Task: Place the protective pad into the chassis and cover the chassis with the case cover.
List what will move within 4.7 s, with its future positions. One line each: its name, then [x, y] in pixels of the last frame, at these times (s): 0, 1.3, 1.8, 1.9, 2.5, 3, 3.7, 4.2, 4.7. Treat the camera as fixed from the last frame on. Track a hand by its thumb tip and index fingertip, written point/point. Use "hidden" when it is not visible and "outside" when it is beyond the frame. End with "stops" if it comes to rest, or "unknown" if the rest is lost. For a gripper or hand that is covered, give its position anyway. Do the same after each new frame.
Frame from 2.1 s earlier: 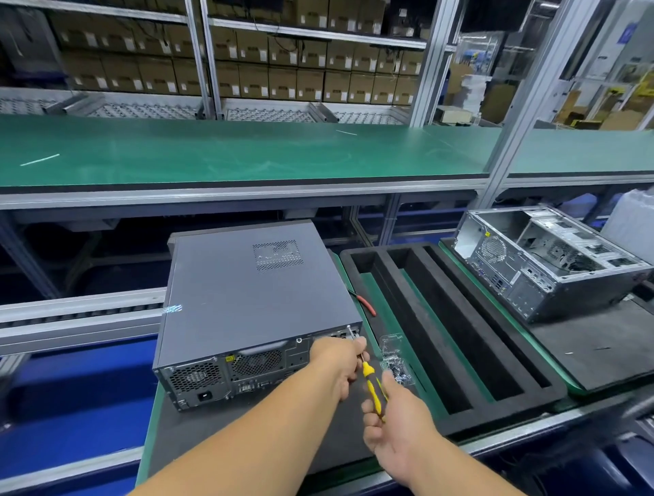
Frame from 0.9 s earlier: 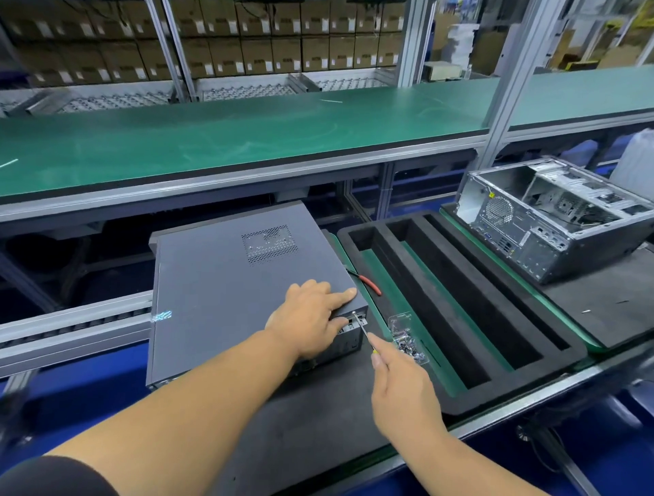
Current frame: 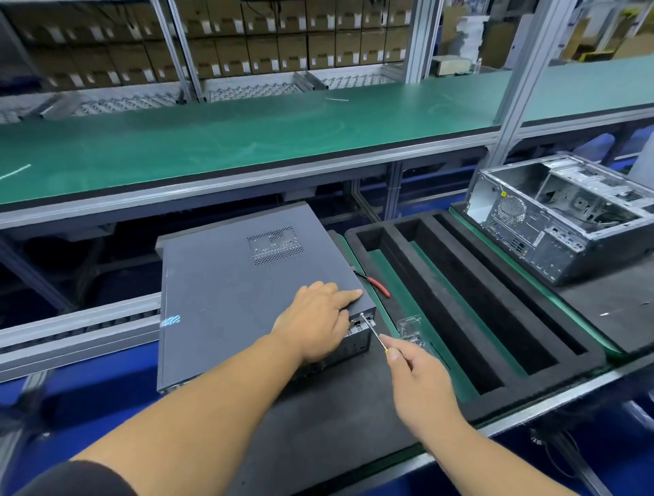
yellow and black screwdriver: [380, 341] [275, 426] [275, 417] [270, 412] [259, 404] [262, 410] [263, 422] stops
left hand: [344, 307]/[357, 289] [241, 369]/[246, 372] [251, 369]/[257, 368] [250, 368]/[256, 364] [245, 365]/[253, 364] [247, 368]/[257, 365] [248, 361]/[259, 370] [245, 366]/[258, 373] [212, 334]/[208, 351]
right hand: [396, 351]/[380, 337] [285, 418]/[258, 415] [272, 422]/[258, 408] [268, 417]/[253, 403] [265, 403]/[248, 392] [253, 419]/[255, 414] [271, 403]/[240, 438] [266, 410]/[238, 437] [258, 413]/[239, 419]

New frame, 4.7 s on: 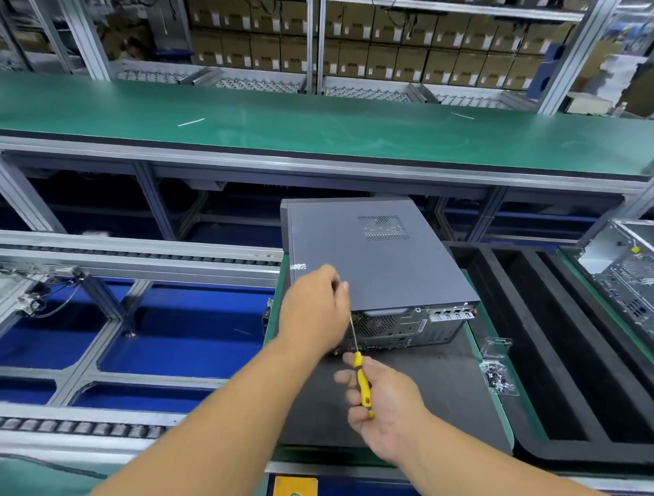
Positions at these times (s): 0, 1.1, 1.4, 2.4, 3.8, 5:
yellow and black screwdriver: [360, 370] [356, 358] [358, 363] [361, 361] [533, 326] [513, 320]
red-handled cutting pliers: hidden hidden hidden hidden [486, 283] [448, 282]
left hand: [344, 284]/[336, 297] [356, 320]/[359, 272] [356, 323]/[358, 273] [357, 317]/[359, 273] [468, 293]/[461, 290] [463, 308]/[437, 287]
right hand: [359, 363]/[342, 362] [360, 343]/[358, 321] [359, 344]/[353, 324] [359, 345]/[354, 325] [520, 324]/[518, 323] [503, 316]/[497, 315]

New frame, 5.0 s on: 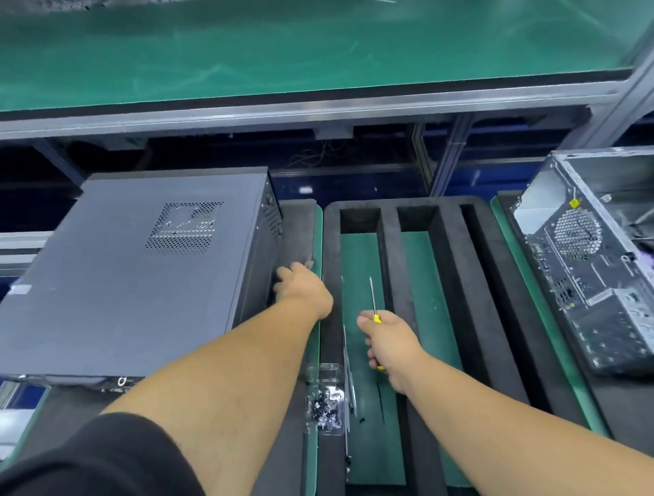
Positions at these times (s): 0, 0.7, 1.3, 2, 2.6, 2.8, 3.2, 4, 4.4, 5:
yellow and black screwdriver: [376, 319] [243, 363] outside outside outside outside [151, 420] [126, 412] [63, 427] [51, 426]
red-handled cutting pliers: [308, 268] [328, 254] outside outside outside outside [146, 408] [122, 399] [58, 413] [41, 428]
left hand: [318, 303]/[295, 274] [295, 284]/[326, 273] outside outside outside outside [163, 435]/[163, 372] [81, 464]/[91, 408] [36, 445]/[30, 400] outside
right hand: [361, 315]/[359, 312] [290, 257]/[266, 277] outside outside outside outside [129, 450]/[135, 437] [112, 434]/[113, 426] [44, 452]/[47, 442] [28, 452]/[29, 439]

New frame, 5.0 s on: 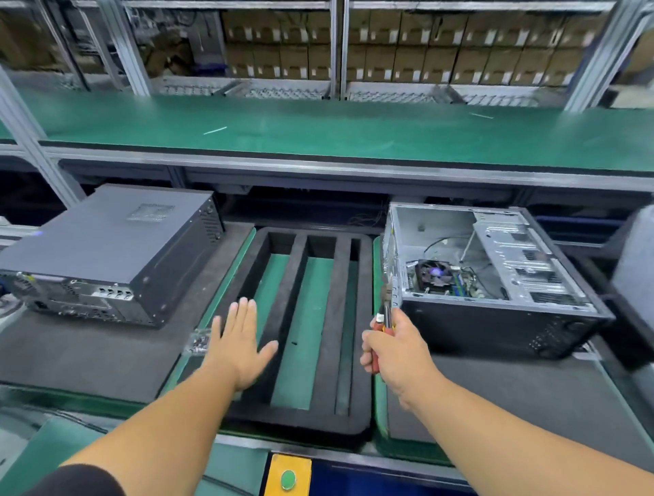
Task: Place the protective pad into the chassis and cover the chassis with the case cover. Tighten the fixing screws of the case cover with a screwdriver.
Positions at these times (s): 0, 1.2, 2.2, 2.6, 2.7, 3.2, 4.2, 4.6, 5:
yellow and black screwdriver: [387, 322] hidden hidden hidden hidden hidden [490, 378] stops
red-handled cutting pliers: [383, 322] [489, 276] [493, 344] [494, 356] [491, 364] stops
open computer chassis with motherboard: [485, 278] [485, 278] [485, 278] [485, 278] [485, 278] [485, 278] [406, 208] [375, 220] [349, 229]
left hand: [269, 341]/[242, 303] [442, 303]/[424, 283] [410, 273]/[398, 255] [409, 277]/[398, 255] [407, 276]/[396, 255] [403, 278]/[386, 244] [288, 258]/[284, 222] [278, 263]/[276, 231] [278, 292]/[271, 258]
right hand: [367, 339]/[370, 330] [475, 292]/[479, 292] [473, 346]/[494, 355] [486, 358]/[506, 361] [497, 364]/[503, 363] [513, 373]/[511, 366] [430, 303]/[436, 314] [408, 285]/[413, 298] [385, 262]/[408, 268]

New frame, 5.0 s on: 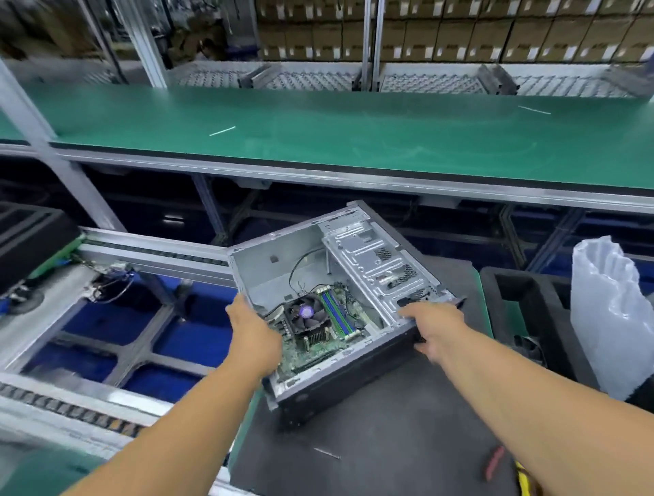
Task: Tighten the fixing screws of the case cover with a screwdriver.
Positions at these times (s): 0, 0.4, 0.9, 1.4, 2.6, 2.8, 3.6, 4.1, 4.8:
open computer chassis with motherboard: [337, 302] [340, 315] [370, 322] [362, 322] [387, 329] stops
gray power supply with cables: [623, 490] [623, 490] [623, 490] [623, 490] outside outside [416, 159] [378, 225] [312, 260]
left hand: [266, 339]/[260, 298] [355, 373]/[342, 337] [441, 409]/[417, 396] [484, 402]/[449, 384] [611, 329]/[629, 359] [596, 262]/[621, 285] [369, 120]/[370, 166] [353, 277]/[353, 165] [317, 259]/[284, 243]
right hand: [396, 308]/[426, 311] [423, 296]/[425, 289] [444, 276]/[449, 262] [576, 340]/[572, 325] outside outside [476, 128]/[443, 168] [397, 201]/[389, 239] [348, 356]/[335, 356]

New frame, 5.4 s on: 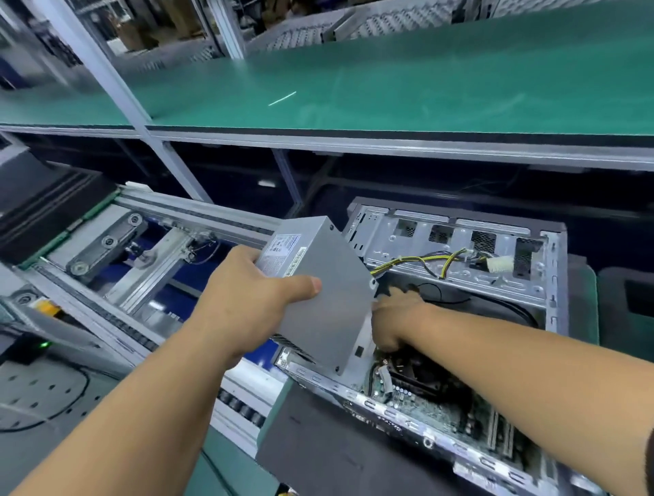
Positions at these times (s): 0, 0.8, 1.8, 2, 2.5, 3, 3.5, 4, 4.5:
gray power supply with cables: [319, 291] [349, 321] [352, 317] [353, 319] [348, 319] [340, 316] stops
left hand: [319, 283]/[279, 259] [361, 325]/[316, 294] [368, 318]/[324, 289] [371, 324]/[330, 296] [361, 332]/[310, 280] [349, 330]/[302, 284] [350, 331]/[306, 281] [351, 328]/[303, 280] [349, 346]/[316, 280]
right hand: [384, 336]/[379, 327] [387, 329]/[399, 323] [388, 329]/[402, 323] [388, 328]/[396, 323] [381, 330]/[391, 316] [343, 294]/[358, 282] [351, 296]/[361, 286] [355, 288]/[364, 283] [352, 294]/[368, 283]

